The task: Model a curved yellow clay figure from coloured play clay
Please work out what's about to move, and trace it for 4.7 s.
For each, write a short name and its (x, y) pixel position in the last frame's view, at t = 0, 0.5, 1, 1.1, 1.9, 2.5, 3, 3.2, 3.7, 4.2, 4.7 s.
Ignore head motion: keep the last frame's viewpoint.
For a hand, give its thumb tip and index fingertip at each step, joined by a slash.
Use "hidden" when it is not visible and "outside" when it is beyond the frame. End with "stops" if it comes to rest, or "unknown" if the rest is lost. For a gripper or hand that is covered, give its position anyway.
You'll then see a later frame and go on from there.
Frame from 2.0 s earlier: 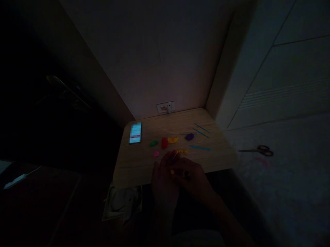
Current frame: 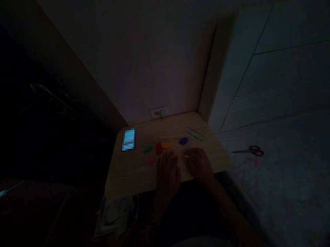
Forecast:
small yellow clay ball: (187, 156) (189, 157) (189, 158) (190, 158) (190, 161) (193, 159) (193, 160) (193, 160) stops
left hand: (177, 168)/(180, 157) (182, 170)/(181, 154) (185, 178)/(184, 161) (186, 177)/(183, 160) (188, 170)/(182, 156) (179, 166)/(178, 156) (179, 160)/(180, 160) (179, 157)/(181, 158) (176, 157)/(177, 151) (171, 159)/(175, 156) (170, 159)/(174, 156)
right hand: (187, 157)/(184, 154) (190, 158)/(187, 155) (190, 160)/(186, 156) (191, 160)/(187, 156) (191, 162)/(187, 159) (194, 160)/(190, 158) (194, 161)/(190, 158) (193, 161)/(189, 158) (191, 160)/(188, 157) stops

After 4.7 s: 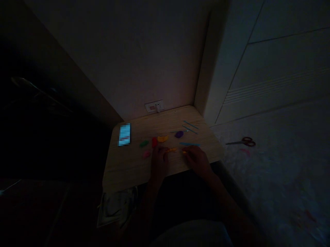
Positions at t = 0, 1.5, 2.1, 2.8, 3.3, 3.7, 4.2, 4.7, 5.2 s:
small yellow clay ball: (185, 152) (176, 149) (175, 148) (175, 149) (175, 149) hidden hidden hidden hidden
left hand: (165, 152)/(170, 150) (171, 150)/(173, 148) stops
right hand: (185, 153)/(182, 151) (177, 149)/(175, 148) (177, 148)/(174, 147) (177, 149)/(175, 149) (176, 149)/(174, 147) (179, 147)/(175, 145) (190, 138)/(186, 140) (203, 136)/(202, 139) (198, 148)/(196, 147)

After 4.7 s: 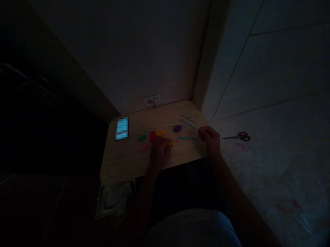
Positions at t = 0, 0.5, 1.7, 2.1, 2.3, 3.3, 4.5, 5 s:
yellow clay strip: (171, 144) (170, 144) (168, 143) (169, 144) (169, 144) (168, 153) (172, 151) (177, 151)
flat light blue clay knife: (188, 138) (188, 138) (188, 138) (182, 137) (184, 137) (181, 139) (190, 139) (190, 139)
left hand: (170, 146)/(171, 142) (169, 145)/(172, 144) (167, 145)/(171, 142) (169, 145)/(171, 144) (169, 145)/(171, 143) (162, 146)/(159, 144) (174, 153)/(172, 145) (178, 152)/(178, 150)
right hand: (201, 130)/(199, 133) (195, 142)/(193, 141) (195, 140)/(193, 138) (186, 137)/(185, 136) (186, 137)/(185, 138) (186, 141)/(182, 141) (177, 151)/(175, 151) (180, 153)/(176, 152)

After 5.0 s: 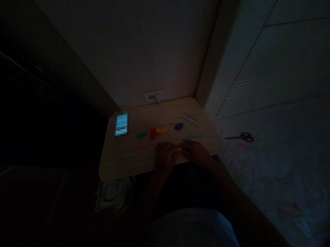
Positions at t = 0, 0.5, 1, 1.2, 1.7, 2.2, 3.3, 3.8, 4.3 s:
left hand: (178, 151)/(179, 149) (178, 151)/(179, 149) (178, 150)/(180, 149) (180, 151)/(181, 148) (178, 149)/(180, 148) (180, 149)/(182, 148) (171, 153)/(173, 145) (166, 154)/(168, 146) (173, 152)/(175, 147)

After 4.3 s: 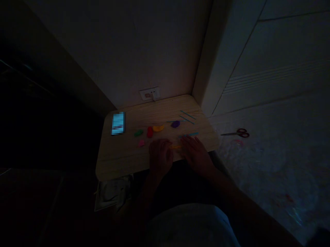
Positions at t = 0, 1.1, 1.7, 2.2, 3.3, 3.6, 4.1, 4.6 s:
left hand: (170, 150)/(172, 144) (176, 149)/(178, 148) (177, 147)/(177, 148) (175, 147)/(180, 145) (174, 147)/(176, 146) (174, 147)/(173, 143) (175, 147)/(175, 146) (176, 149)/(177, 147)
right hand: (182, 153)/(179, 140) (179, 148)/(179, 149) (185, 141)/(185, 143) (182, 142)/(180, 141) (179, 144)/(175, 144) (176, 147)/(173, 146) (178, 146)/(175, 143) (178, 147)/(176, 147)

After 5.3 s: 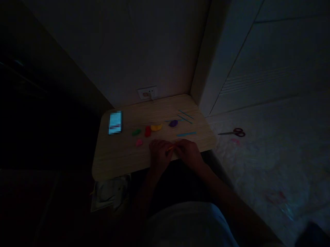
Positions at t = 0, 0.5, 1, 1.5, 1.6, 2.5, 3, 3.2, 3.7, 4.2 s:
left hand: (173, 148)/(174, 147) (174, 148)/(175, 145) (173, 148)/(173, 139) (160, 141)/(161, 136) (161, 141)/(162, 137) (173, 147)/(174, 140) (173, 144)/(175, 145) (173, 145)/(175, 148) stops
right hand: (175, 147)/(173, 148) (178, 144)/(175, 145) (174, 149)/(171, 147) (177, 140)/(181, 147) (177, 139)/(182, 148) (173, 143)/(172, 145) (175, 146)/(174, 143) (176, 147)/(176, 144) (175, 147)/(177, 145) (174, 145)/(176, 145)

